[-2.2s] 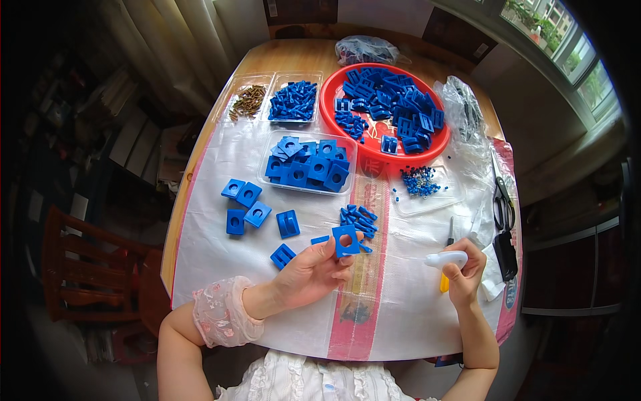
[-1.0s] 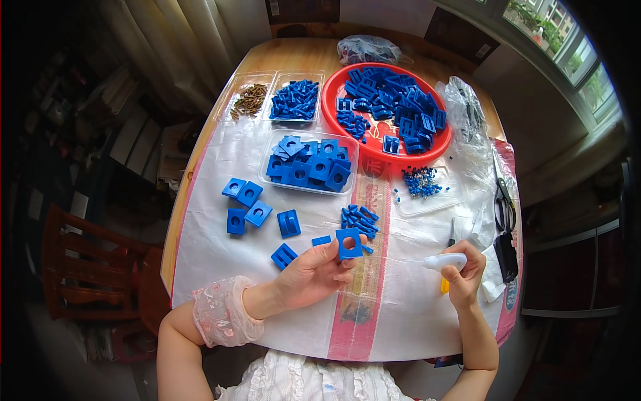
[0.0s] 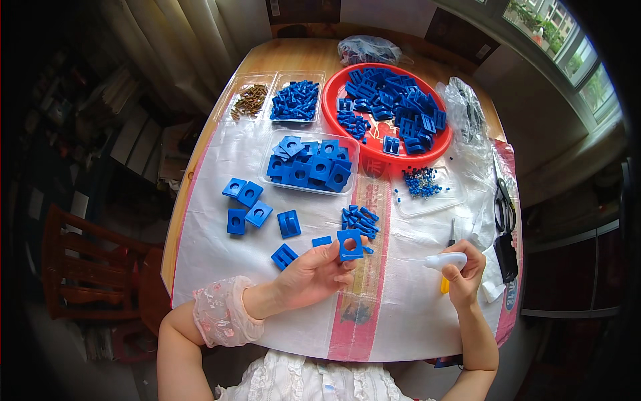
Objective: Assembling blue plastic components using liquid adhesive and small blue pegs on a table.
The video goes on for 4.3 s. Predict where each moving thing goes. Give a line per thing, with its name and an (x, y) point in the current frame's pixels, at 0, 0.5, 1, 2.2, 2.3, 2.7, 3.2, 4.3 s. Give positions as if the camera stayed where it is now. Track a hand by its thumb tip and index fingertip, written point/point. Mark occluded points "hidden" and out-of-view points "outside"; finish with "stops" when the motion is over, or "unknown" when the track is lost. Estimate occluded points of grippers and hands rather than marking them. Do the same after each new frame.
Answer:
blue square plate with round hole: (350, 245) (348, 244) (347, 246) (349, 247) (349, 248) (352, 254) (347, 250) (390, 231)
small white glue bottle: (448, 261) (474, 236) (501, 217) (489, 236) stops
left hand: (334, 239)/(360, 239) (333, 239)/(360, 239) (332, 240)/(355, 244) (334, 241)/(356, 247) (333, 241)/(356, 247) (332, 248)/(356, 248) (328, 242)/(360, 250) (359, 256)/(356, 224)
right hand: (443, 267)/(445, 259) (486, 233)/(467, 225) (495, 214)/(499, 207) (481, 212)/(500, 209) (492, 217)/(511, 216) (381, 304)/(393, 238) (344, 282)/(341, 230) (374, 249)/(394, 212)

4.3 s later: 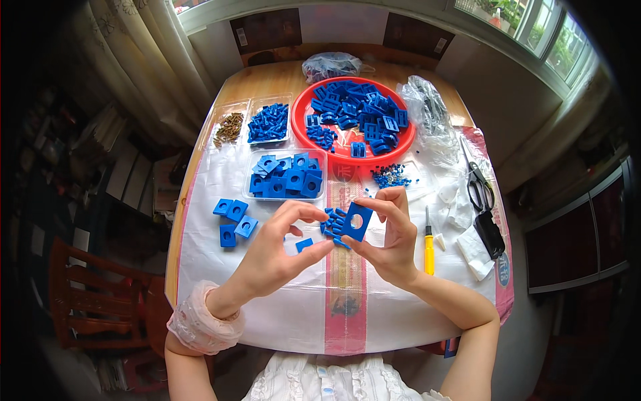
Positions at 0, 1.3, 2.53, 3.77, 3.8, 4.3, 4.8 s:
blue ribbed plastic housing: (273, 262) (273, 262) (276, 263) (303, 254) (304, 254) (319, 258) (317, 247)
left hand: (330, 245)/(325, 220) (349, 235)/(360, 234) (276, 278)/(274, 252) (293, 245)/(312, 248) (294, 245)/(314, 246) (313, 247)/(328, 239) (313, 230)/(337, 237)
right hand: (346, 240)/(357, 204) (349, 246)/(357, 212) (362, 243)/(369, 211) (363, 240)/(368, 207) (363, 239)/(368, 207) (363, 239)/(368, 206) (368, 234)/(374, 201)

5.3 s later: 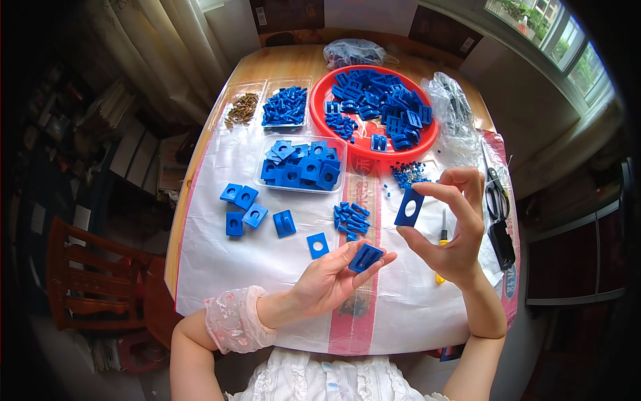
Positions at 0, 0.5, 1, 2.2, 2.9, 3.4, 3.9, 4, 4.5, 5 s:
blue square plate with round hole: (410, 209) (404, 209) (400, 211) (366, 248) (364, 250) stops
blue ribbed plastic housing: (366, 259) (357, 250) (358, 244) (355, 249) stops
left hand: (352, 243)/(374, 242) (343, 236)/(368, 236) (339, 237)/(364, 234) (347, 244)/(367, 244) (347, 244)/(370, 242) (349, 245)/(371, 243) stops
right hand: (405, 229)/(418, 191) (401, 229)/(412, 193) (399, 231)/(409, 196) (375, 263)/(371, 232) (372, 268)/(368, 238) (372, 267)/(367, 239) unknown

